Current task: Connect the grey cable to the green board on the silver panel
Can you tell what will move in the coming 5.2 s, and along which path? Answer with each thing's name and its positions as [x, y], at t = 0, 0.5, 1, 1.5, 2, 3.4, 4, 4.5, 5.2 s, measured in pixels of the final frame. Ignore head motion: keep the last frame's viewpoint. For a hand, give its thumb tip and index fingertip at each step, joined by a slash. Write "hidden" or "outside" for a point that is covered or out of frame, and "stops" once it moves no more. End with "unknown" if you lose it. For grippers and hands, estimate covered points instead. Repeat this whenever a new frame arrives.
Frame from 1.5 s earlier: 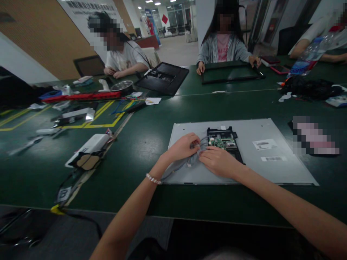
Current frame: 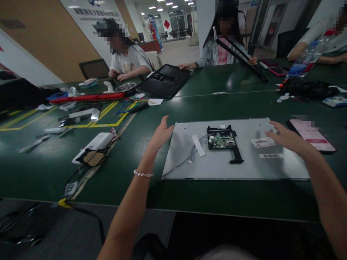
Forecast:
silver panel: [229, 149] [228, 147] [220, 146] [207, 147] [197, 150] [170, 147] stops
green circuit board in black bracket: [221, 139] [221, 139] [221, 139] [221, 139] [221, 139] [152, 137] [157, 128] [154, 125] [154, 125]
long white tape strip: [198, 145] [198, 145] [198, 145] [198, 145] [198, 145] [198, 145] hidden hidden [139, 136]
left hand: [173, 127]/[170, 116] [176, 129]/[176, 121] [172, 126]/[167, 119] [166, 121]/[159, 108] [170, 124]/[166, 110] [181, 136]/[175, 125] [166, 131]/[161, 128] [144, 129]/[142, 125] [140, 136]/[140, 132]
right hand: [266, 131]/[270, 122] [270, 128]/[272, 120] [266, 128]/[264, 121] [249, 136]/[255, 120] [235, 164]/[229, 143] [199, 153]/[198, 141] stops

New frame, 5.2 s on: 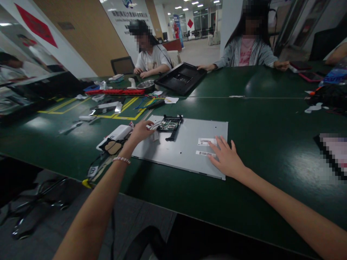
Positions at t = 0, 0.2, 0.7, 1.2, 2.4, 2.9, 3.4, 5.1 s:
silver panel: [182, 144] [182, 144] [182, 144] [182, 144] [183, 149] [194, 154] [215, 158] [244, 159]
long white tape strip: [155, 133] [154, 133] [154, 120] [164, 114] [169, 114] stops
left hand: [154, 131]/[155, 127] [155, 132]/[155, 129] [149, 118]/[148, 118] [161, 112]/[161, 112] unknown
right hand: [209, 156]/[209, 143] [209, 156]/[209, 143] [209, 156]/[209, 143] [209, 155]/[209, 143] [228, 146]/[228, 136] [250, 145]/[245, 136] [281, 147]/[277, 140] [279, 150]/[281, 141]

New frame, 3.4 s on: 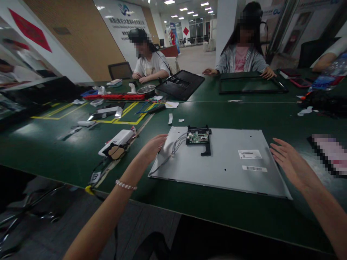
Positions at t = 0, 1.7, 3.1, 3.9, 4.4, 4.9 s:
silver panel: [218, 159] [248, 158] stops
green circuit board in black bracket: [198, 136] [198, 136] [231, 145] [236, 149] [238, 151] [239, 152]
right hand: [280, 147]/[275, 140] [278, 150]/[279, 141] [251, 150]/[250, 140] [243, 158]/[242, 139] [245, 161]/[243, 141] [246, 162]/[242, 141]

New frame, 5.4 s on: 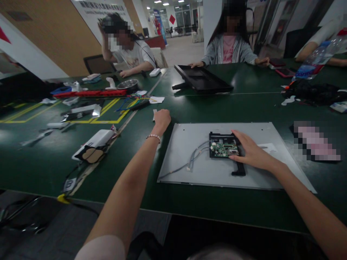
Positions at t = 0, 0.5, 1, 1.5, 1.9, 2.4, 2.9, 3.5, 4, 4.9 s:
long white tape strip: [155, 114] [155, 114] [155, 114] [155, 114] [155, 114] [155, 114] [155, 114] [155, 114] [155, 116] [203, 160]
short white tape piece: [185, 121] [205, 126] [230, 132] [229, 133] stops
left hand: [169, 114]/[168, 116] [221, 128]/[220, 129] [227, 134]/[224, 137] [226, 134]/[229, 134] [226, 135]/[227, 136] [228, 136]/[228, 137] [201, 115]/[202, 116] [152, 122]/[153, 119] [153, 120]/[154, 119] [195, 150]/[197, 150]

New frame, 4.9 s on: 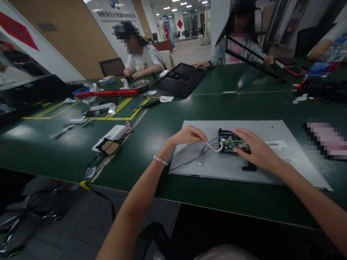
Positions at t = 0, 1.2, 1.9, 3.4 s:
long white tape strip: [214, 148] [206, 147] [207, 146] [208, 149]
left hand: [204, 143]/[206, 143] [201, 144]/[202, 144] [204, 138]/[208, 138] [207, 150]/[205, 147]
right hand: [237, 150]/[232, 131] [219, 154]/[213, 155] [215, 155]/[211, 157] [211, 175]/[207, 163]

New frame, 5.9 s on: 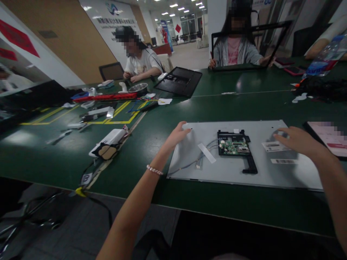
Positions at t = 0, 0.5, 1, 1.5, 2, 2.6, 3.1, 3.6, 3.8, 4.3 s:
silver panel: [241, 152] [237, 152] [221, 152] [208, 150] [198, 149] [185, 147] [178, 145] [173, 144] stops
green circuit board in black bracket: [234, 144] [234, 144] [234, 144] [234, 144] [196, 140] [179, 139] [174, 137] [168, 136] stops
left hand: [190, 130]/[188, 123] [189, 129]/[187, 123] [181, 126]/[175, 119] [191, 130]/[185, 121] [195, 133]/[190, 126] [195, 136]/[191, 126] [192, 137]/[192, 130] [190, 138]/[195, 132] [189, 137]/[191, 129] [184, 134]/[177, 129]
right hand: [275, 135]/[277, 132] [266, 135]/[266, 132] [249, 147]/[251, 134] [235, 146]/[239, 134] [222, 145]/[224, 133] [204, 143]/[205, 133] [199, 141]/[200, 132] [193, 139]/[195, 131] stops

